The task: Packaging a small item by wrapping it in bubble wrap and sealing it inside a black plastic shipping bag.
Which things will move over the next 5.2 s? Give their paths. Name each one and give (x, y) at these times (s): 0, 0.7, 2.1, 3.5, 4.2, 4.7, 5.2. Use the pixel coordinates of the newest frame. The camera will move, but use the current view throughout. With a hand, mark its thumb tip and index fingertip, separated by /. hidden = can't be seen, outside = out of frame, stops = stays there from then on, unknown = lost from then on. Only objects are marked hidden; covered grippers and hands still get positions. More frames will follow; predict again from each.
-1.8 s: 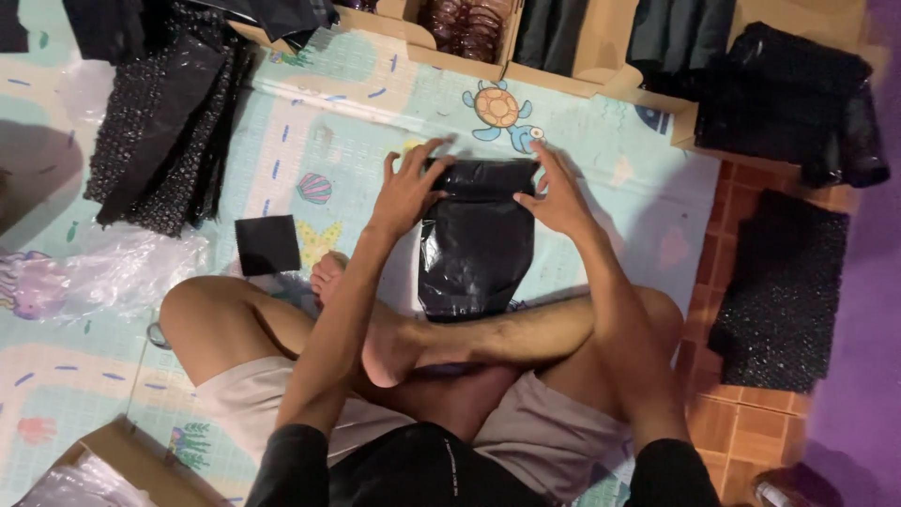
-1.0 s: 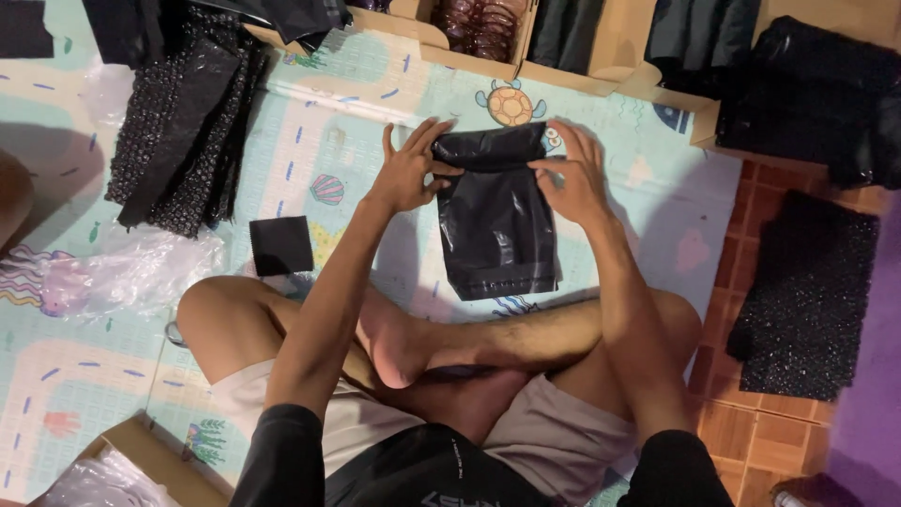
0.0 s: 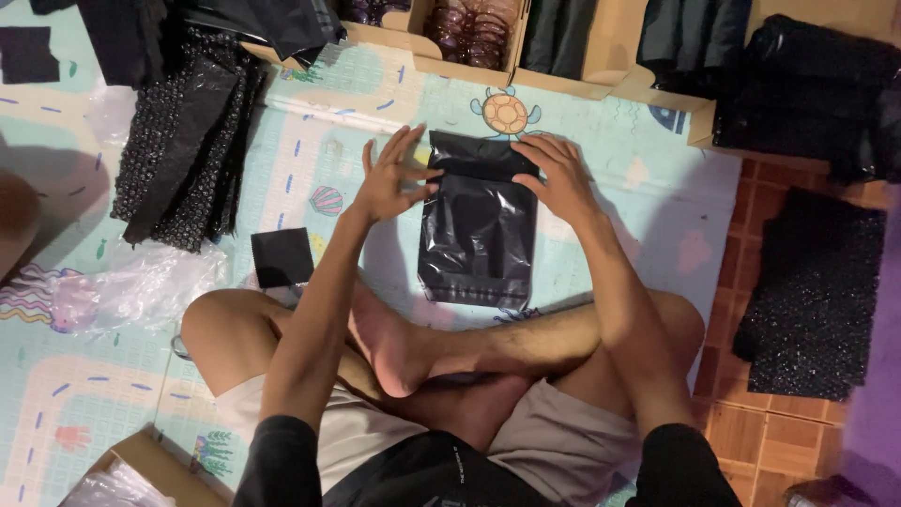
left hand: (440, 187)/(445, 177) (449, 162)/(440, 166) (440, 175)/(448, 154) (481, 181)/(483, 151) (481, 195)/(482, 158) (473, 194)/(474, 157) (441, 200)/(466, 159)
right hand: (513, 176)/(512, 145) (513, 175)/(510, 147) (514, 185)/(529, 162) (505, 190)/(506, 168) (477, 192)/(488, 151) (492, 192)/(492, 158) (497, 193)/(489, 162)

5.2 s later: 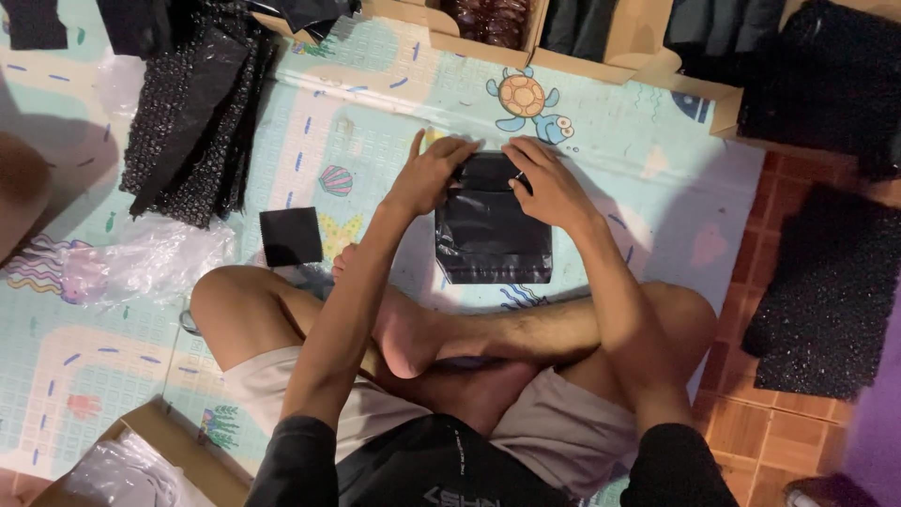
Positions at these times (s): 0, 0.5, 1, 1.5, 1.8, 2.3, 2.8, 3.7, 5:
black plastic shipping bag: (493, 220) (493, 222) (493, 228) (493, 240) (495, 240) (491, 245) (485, 253) (478, 239) (477, 240)
left hand: (452, 185)/(478, 144) (453, 193)/(465, 149) (453, 194)/(460, 162) (458, 209)/(460, 195) (447, 229)/(463, 210) (467, 249)/(460, 212) (459, 245)/(456, 219) (447, 240)/(435, 213) (490, 226)/(496, 189)
right hand: (509, 180)/(502, 148) (520, 190)/(506, 158) (524, 196)/(516, 171) (532, 208)/(517, 192) (541, 218)/(514, 206) (520, 231)/(515, 215) (517, 241)/(515, 227) (502, 237)/(522, 221) (563, 219)/(579, 207)

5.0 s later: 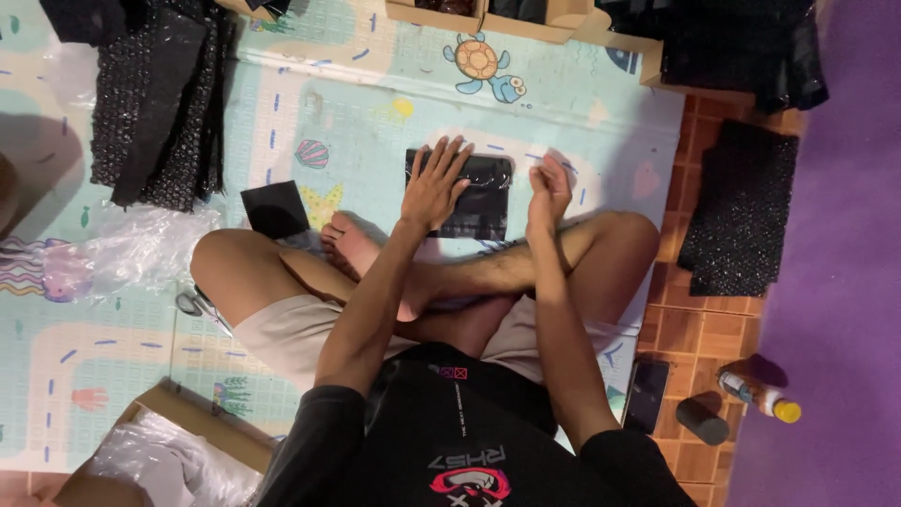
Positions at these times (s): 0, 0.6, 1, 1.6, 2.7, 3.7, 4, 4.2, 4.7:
left hand: (471, 179)/(472, 146) (472, 179)/(473, 147) (471, 176)/(469, 145) (469, 177)/(467, 146) (464, 198)/(459, 153) (418, 186)/(405, 187) (448, 222)/(443, 210) (442, 220)/(434, 203) (442, 200)/(446, 183)
right hand: (532, 168)/(545, 157) (512, 160)/(528, 146) (522, 173)/(520, 173) (510, 175)/(509, 181) (483, 185)/(472, 170) (497, 181)/(479, 170) stops

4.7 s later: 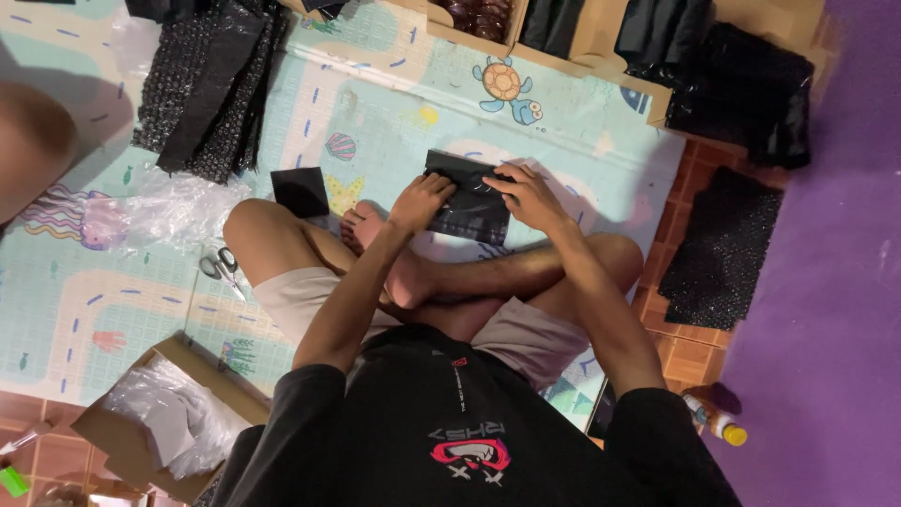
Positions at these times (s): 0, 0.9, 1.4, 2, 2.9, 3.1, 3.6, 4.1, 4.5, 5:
left hand: (448, 204)/(454, 189) (443, 200)/(449, 188) (455, 174)/(447, 146) (469, 181)/(473, 151) stops
right hand: (504, 195)/(484, 181) (486, 191)/(496, 182) (487, 191)/(497, 180) (558, 174)/(570, 145) (507, 197)/(514, 191) (504, 194)/(511, 190) (529, 194)/(522, 198) (513, 188)/(510, 196) (508, 169)/(514, 170) (523, 164)/(521, 166)

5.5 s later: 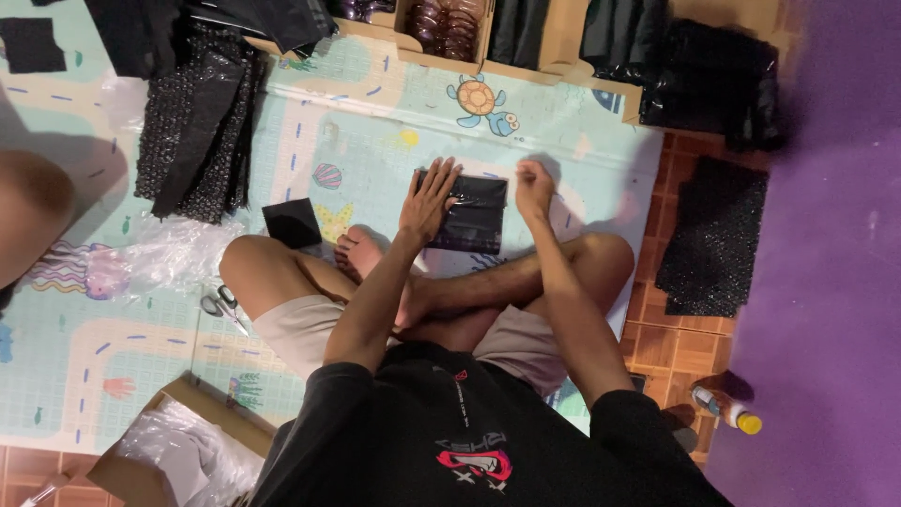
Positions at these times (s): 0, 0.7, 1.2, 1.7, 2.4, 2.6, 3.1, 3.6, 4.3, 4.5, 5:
black plastic shipping bag: (463, 213) (462, 215) (464, 214) (464, 222) stops
left hand: (457, 199)/(460, 166) (429, 199)/(440, 172) (422, 196)/(438, 173) (437, 208)/(457, 184) (449, 214)/(467, 201) (444, 221)/(465, 205) (455, 231)/(464, 215) (448, 235)/(436, 184) (443, 243)/(439, 226) (434, 244)/(430, 228) (425, 242)/(427, 233)
right hand: (521, 167)/(518, 162) (490, 198)/(485, 197) (493, 204)/(485, 181) (489, 209)/(486, 191) (495, 220)/(483, 207) (498, 225)/(485, 210) (486, 236)/(483, 223) (484, 244)/(489, 213) (486, 233)/(490, 221) (501, 235)/(498, 219) (512, 230)/(507, 212)

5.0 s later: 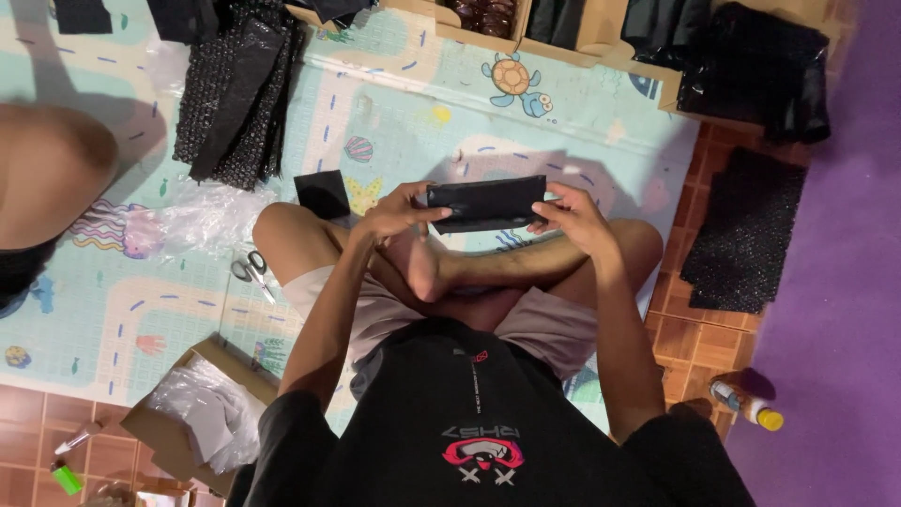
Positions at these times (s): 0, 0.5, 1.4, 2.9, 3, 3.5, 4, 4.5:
black plastic shipping bag: (487, 203) (487, 197) (500, 182) (493, 194) (491, 192) (495, 197) (502, 203) (497, 191)
left hand: (449, 214)/(451, 206) (439, 206)/(445, 194) (455, 208)/(443, 175) (512, 229)/(503, 219) (513, 225)/(503, 219) (511, 240)/(498, 232) (508, 243)/(499, 229) (515, 228)/(507, 223)
right hand: (535, 208)/(531, 190) (537, 204)/(534, 192) (545, 175)/(552, 157) (555, 141)/(521, 152) (523, 168)/(492, 177) (511, 172)/(505, 183) (541, 134)/(514, 138) (514, 190)/(501, 195)

